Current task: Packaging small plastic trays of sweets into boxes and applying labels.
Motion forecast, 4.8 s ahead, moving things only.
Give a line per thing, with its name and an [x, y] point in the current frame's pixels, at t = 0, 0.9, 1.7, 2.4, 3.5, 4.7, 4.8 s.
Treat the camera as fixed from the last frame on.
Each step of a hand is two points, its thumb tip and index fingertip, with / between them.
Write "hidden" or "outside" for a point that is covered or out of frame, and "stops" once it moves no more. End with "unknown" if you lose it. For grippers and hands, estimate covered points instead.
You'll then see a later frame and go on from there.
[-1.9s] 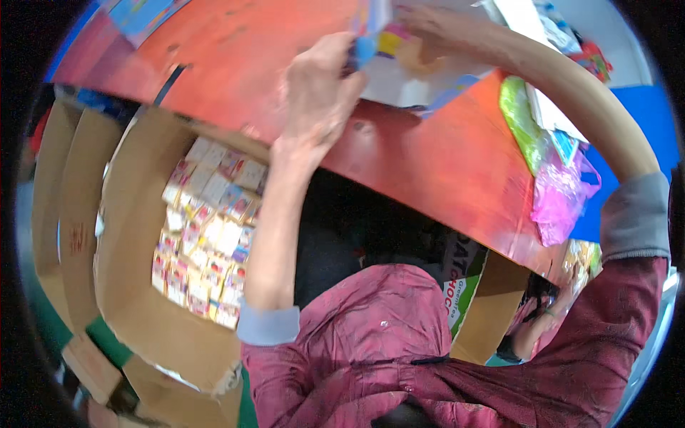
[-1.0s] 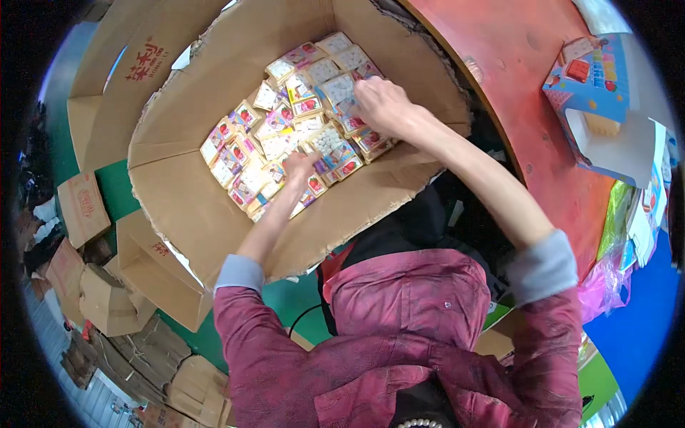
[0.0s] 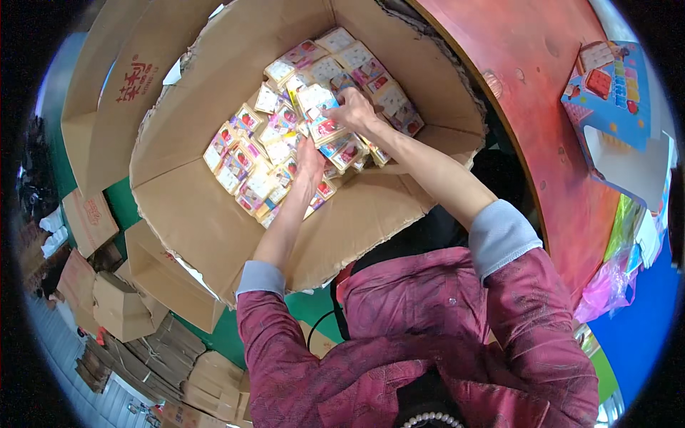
stack of yellow sweet trays: [330, 131] [324, 152] [325, 139] [321, 155] [310, 133] [355, 153] [356, 160]
left hand: [310, 126]/[320, 122] [320, 139]/[317, 134] [292, 129]/[314, 125] [309, 141]/[317, 137] [273, 123]/[287, 116] [333, 130]/[343, 110] [333, 139]/[346, 114]
right hand: [323, 118]/[342, 104] [359, 142]/[362, 130] [321, 129]/[330, 122] [355, 136]/[352, 133] [332, 110]/[340, 102] [360, 147]/[382, 111] [359, 177]/[394, 108]

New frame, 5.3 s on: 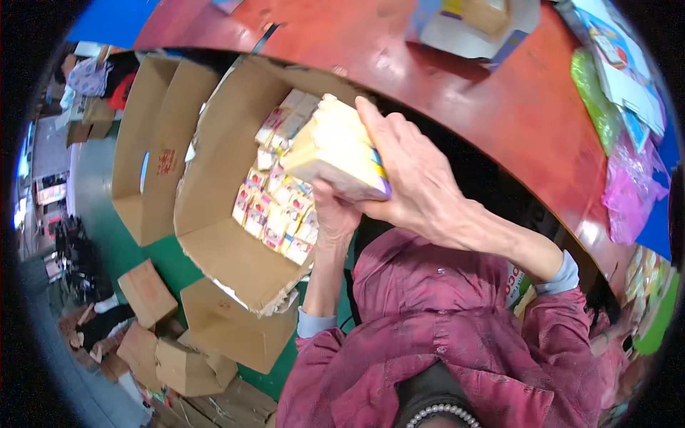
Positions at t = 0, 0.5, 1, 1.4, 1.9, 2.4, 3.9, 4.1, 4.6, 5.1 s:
stack of yellow sweet trays: [337, 152] [503, 126] [522, 130] [512, 128] [509, 117] [490, 101] [457, 133] [483, 149] [502, 121] [527, 138]
yellow sweet tray with purple label: hidden hidden hidden hidden hidden hidden [464, 90] [494, 136] [500, 119] [529, 140]
left hand: [313, 187]/[332, 136] [513, 172]/[488, 75] [512, 163]/[487, 85] [507, 160]/[485, 82] [507, 140]/[471, 72] [469, 112]/[440, 50] [405, 127]/[425, 77] [447, 102]/[484, 84] [487, 121]/[477, 100] [523, 138]/[522, 115]
right hand: [366, 196]/[368, 97] [507, 149]/[516, 84] [529, 187]/[578, 98] [508, 163]/[549, 111] [508, 157]/[531, 111] [503, 130]/[520, 84] [462, 162]/[495, 117] [524, 189]/[566, 186] [509, 166]/[521, 165] [513, 219]/[537, 197]

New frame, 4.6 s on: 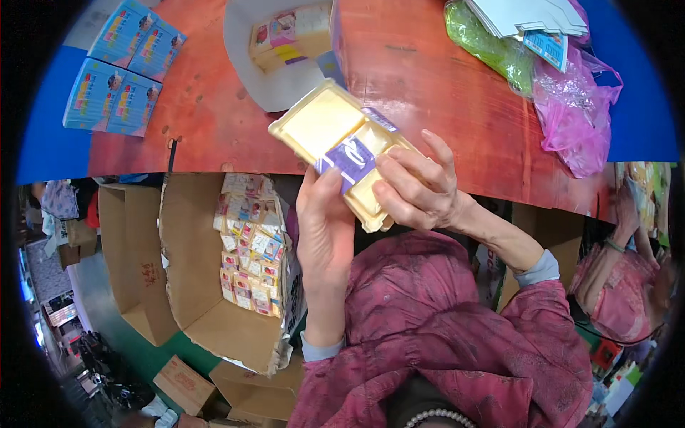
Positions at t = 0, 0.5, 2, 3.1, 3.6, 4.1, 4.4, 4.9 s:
stack of yellow sweet trays: [347, 156] [406, 144] [409, 141] [412, 140] [419, 142] [416, 136] [416, 133] [406, 118]
yellow sweet tray with purple label: [345, 156] [408, 144] [412, 130] [414, 130] [422, 129] [423, 116] [455, 91] [492, 136]
left hand: [320, 173]/[326, 144] [394, 149]/[395, 121] [418, 152]/[409, 121] [404, 143]/[397, 113] [432, 175]/[412, 139] [445, 176]/[398, 119] [438, 181]/[435, 158] [441, 186]/[430, 156]
right hand: [380, 192]/[382, 190] [421, 231]/[427, 204] [427, 128]/[437, 125] [426, 97]/[413, 102] [421, 88]/[409, 78] [425, 175]/[447, 86] [462, 133]/[480, 70] [509, 173]/[516, 104]

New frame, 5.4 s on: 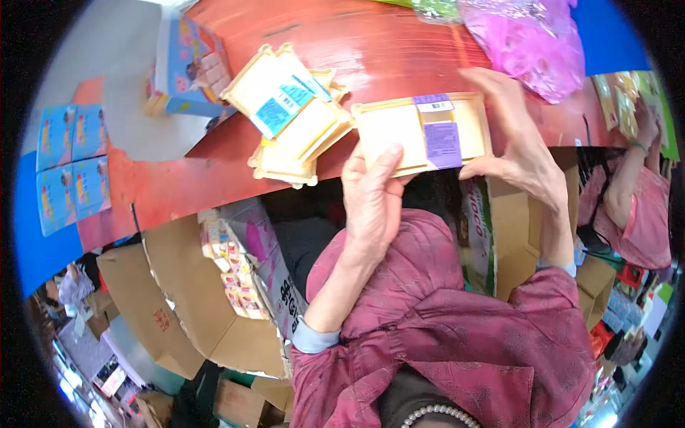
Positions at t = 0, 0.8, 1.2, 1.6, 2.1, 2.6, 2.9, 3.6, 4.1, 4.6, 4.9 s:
yellow sweet tray with purple label: [422, 134] [423, 148] [423, 156] [424, 155] [420, 158] [423, 169] [416, 174] [413, 184] [415, 182] [415, 191] [420, 161]
left hand: [392, 145]/[390, 124] [398, 170]/[383, 140] [398, 172]/[388, 141] [402, 170]/[392, 142] [401, 177]/[386, 146] [407, 184]/[396, 155] [422, 183]/[398, 155] [413, 180]/[394, 160] [418, 178]/[401, 161] [418, 187]/[405, 166] [399, 190]/[354, 151]
right hand: [460, 166]/[466, 76] [452, 160]/[454, 131] [450, 160]/[463, 150] [451, 153]/[463, 150] [444, 151]/[455, 146] [444, 155]/[446, 128] [444, 158]/[437, 143] [447, 181]/[433, 167] [435, 178]/[438, 171] [428, 192]/[434, 173] [437, 167]/[433, 155]

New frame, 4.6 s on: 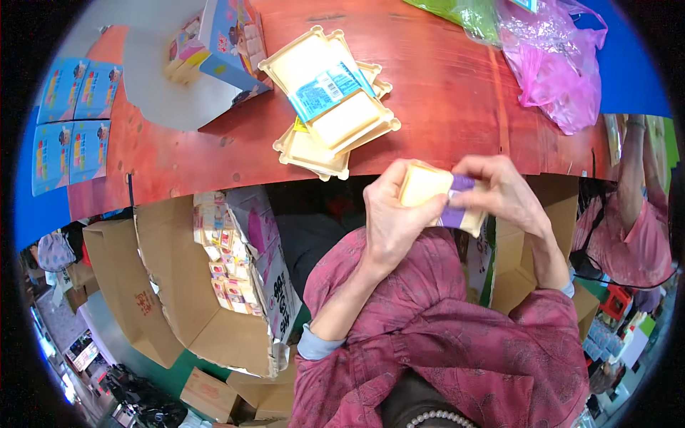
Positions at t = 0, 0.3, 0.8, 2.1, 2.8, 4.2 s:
stack of yellow sweet trays: [329, 101] [329, 101] [326, 87] [340, 99] [344, 100] [345, 104]
yellow sweet tray with purple label: [444, 199] [456, 170] [448, 149] stops
left hand: [444, 196]/[433, 174] [432, 196]/[396, 150] [328, 139]/[314, 110] [330, 117]/[323, 81] [322, 114]/[321, 81] [326, 120]/[327, 85]
right hand: [452, 202]/[458, 184] [468, 179]/[463, 167] [402, 71]/[401, 40] [349, 89]/[363, 72] [349, 87]/[357, 75] [367, 94]/[357, 88]

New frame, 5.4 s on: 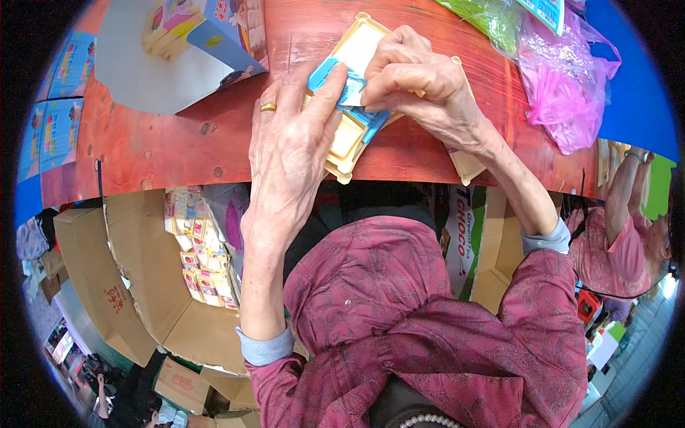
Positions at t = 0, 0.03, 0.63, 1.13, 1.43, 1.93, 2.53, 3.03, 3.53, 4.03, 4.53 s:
stack of yellow sweet trays: [353, 98] [353, 98] [358, 99] [359, 104] [355, 102] [354, 103] [341, 122] [322, 119] [319, 130] [323, 114] [291, 178]
left hand: [331, 113]/[337, 74] [331, 113]/[337, 73] [337, 116]/[344, 68] [349, 106]/[334, 59] [334, 102]/[325, 59] [352, 135]/[308, 60] [316, 165]/[309, 78] [227, 194]/[195, 161] [271, 209]/[256, 176] [310, 195]/[283, 175] [306, 214]/[277, 172]
right hand: [374, 109]/[375, 99] [373, 109]/[376, 101] [364, 96]/[359, 76] [362, 81]/[368, 49] [376, 90]/[377, 64] [382, 139]/[353, 105] [377, 107]/[325, 69] [371, 123]/[326, 67] [376, 132]/[326, 78] [370, 106]/[321, 64] [344, 217]/[325, 150]

